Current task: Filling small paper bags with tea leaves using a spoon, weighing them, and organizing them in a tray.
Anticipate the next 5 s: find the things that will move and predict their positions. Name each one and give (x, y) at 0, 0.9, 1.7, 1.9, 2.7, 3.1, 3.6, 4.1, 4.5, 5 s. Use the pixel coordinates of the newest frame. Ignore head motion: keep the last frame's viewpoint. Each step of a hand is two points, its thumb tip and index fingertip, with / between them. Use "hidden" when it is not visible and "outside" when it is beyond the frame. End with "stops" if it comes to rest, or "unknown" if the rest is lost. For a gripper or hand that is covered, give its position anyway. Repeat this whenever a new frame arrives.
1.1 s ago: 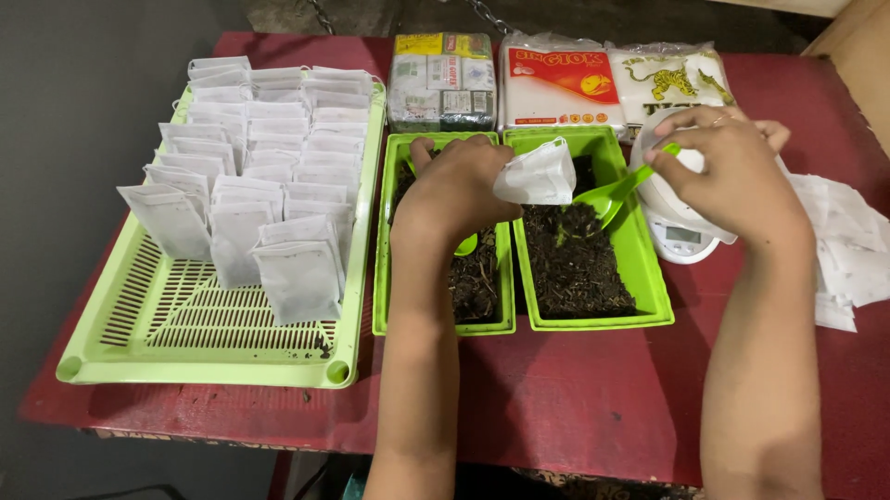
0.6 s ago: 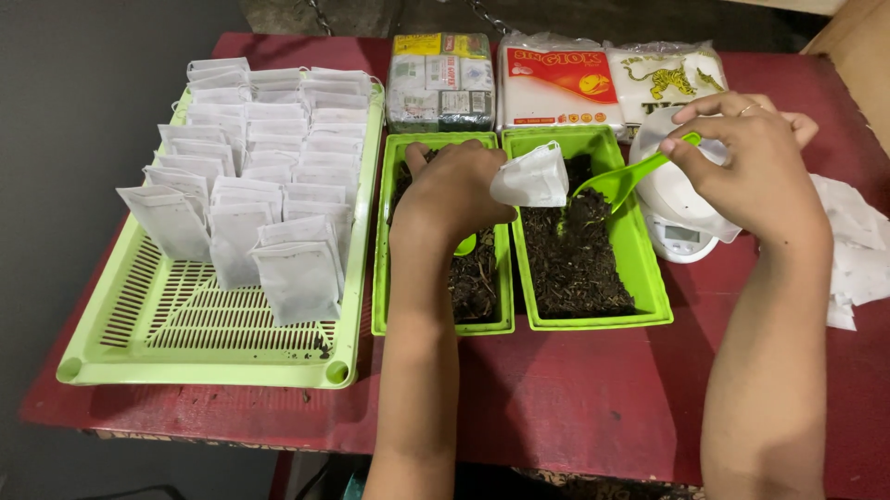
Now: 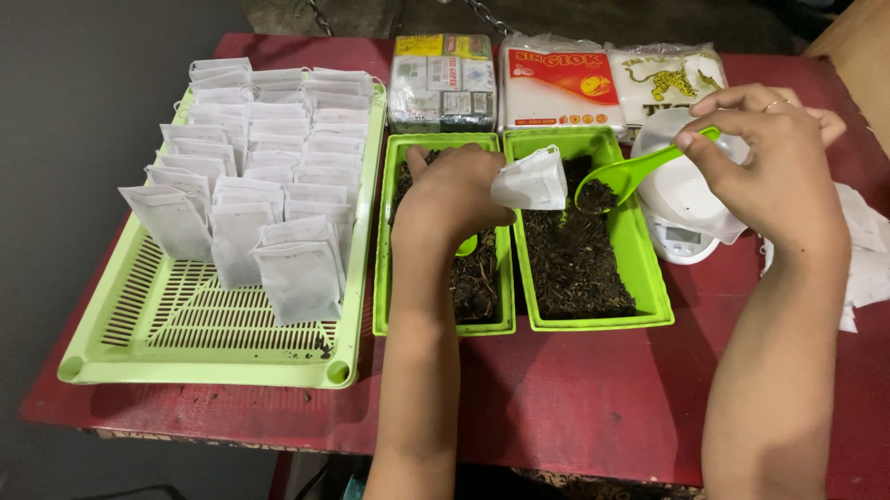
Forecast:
white paper tea bag: (530, 182) (550, 188) (528, 178) (502, 170) (523, 177) (524, 178) (524, 178) (527, 179) (529, 179) (534, 187)
green plastic spoon: (633, 171) (640, 141) (641, 115) (644, 110) (607, 173) (609, 223) (596, 221) (597, 196) (591, 209) (642, 160)
left hand: (496, 212)/(496, 204) (555, 227)/(522, 212) (527, 210)/(511, 197) (503, 200)/(484, 202) (519, 209)/(494, 206) (515, 210)/(499, 210) (519, 211)/(502, 210) (512, 212)/(502, 214) (517, 213)/(505, 213) (504, 212)/(509, 215)
right hand: (679, 139)/(684, 130) (703, 106)/(697, 114) (739, 121)/(720, 100) (712, 88)/(710, 94) (616, 162)/(621, 157) (613, 200)/(619, 198) (614, 185)/(616, 189) (612, 167)/(615, 170) (618, 176)/(612, 178) (702, 116)/(698, 131)

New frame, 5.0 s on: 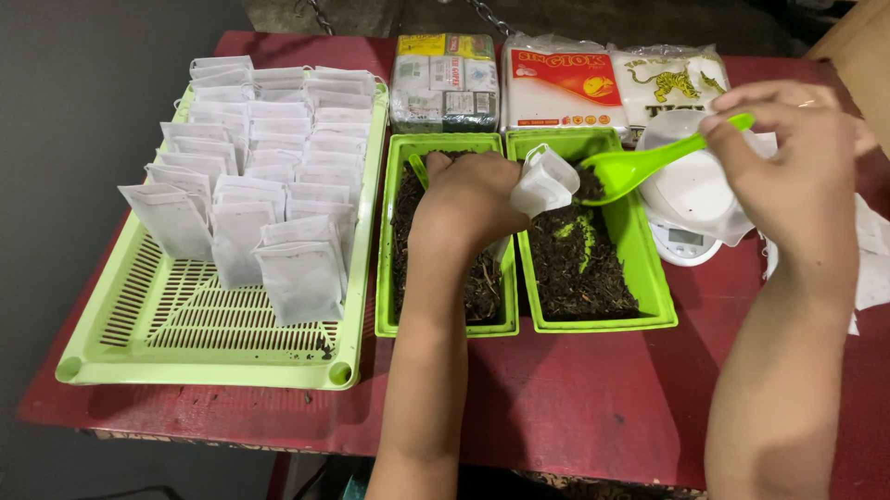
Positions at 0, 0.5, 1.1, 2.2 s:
white paper tea bag: (540, 187) (559, 199) (543, 190) (572, 162)
green plastic spoon: (648, 161) (671, 147) (646, 122) (601, 232)
left hand: (509, 213)/(514, 216) (544, 227)/(531, 229) (531, 216)/(521, 212) (558, 190)/(545, 186)
right hand: (709, 117)/(705, 132) (753, 104)/(742, 116) (736, 122)/(724, 106) (587, 172)/(593, 152)

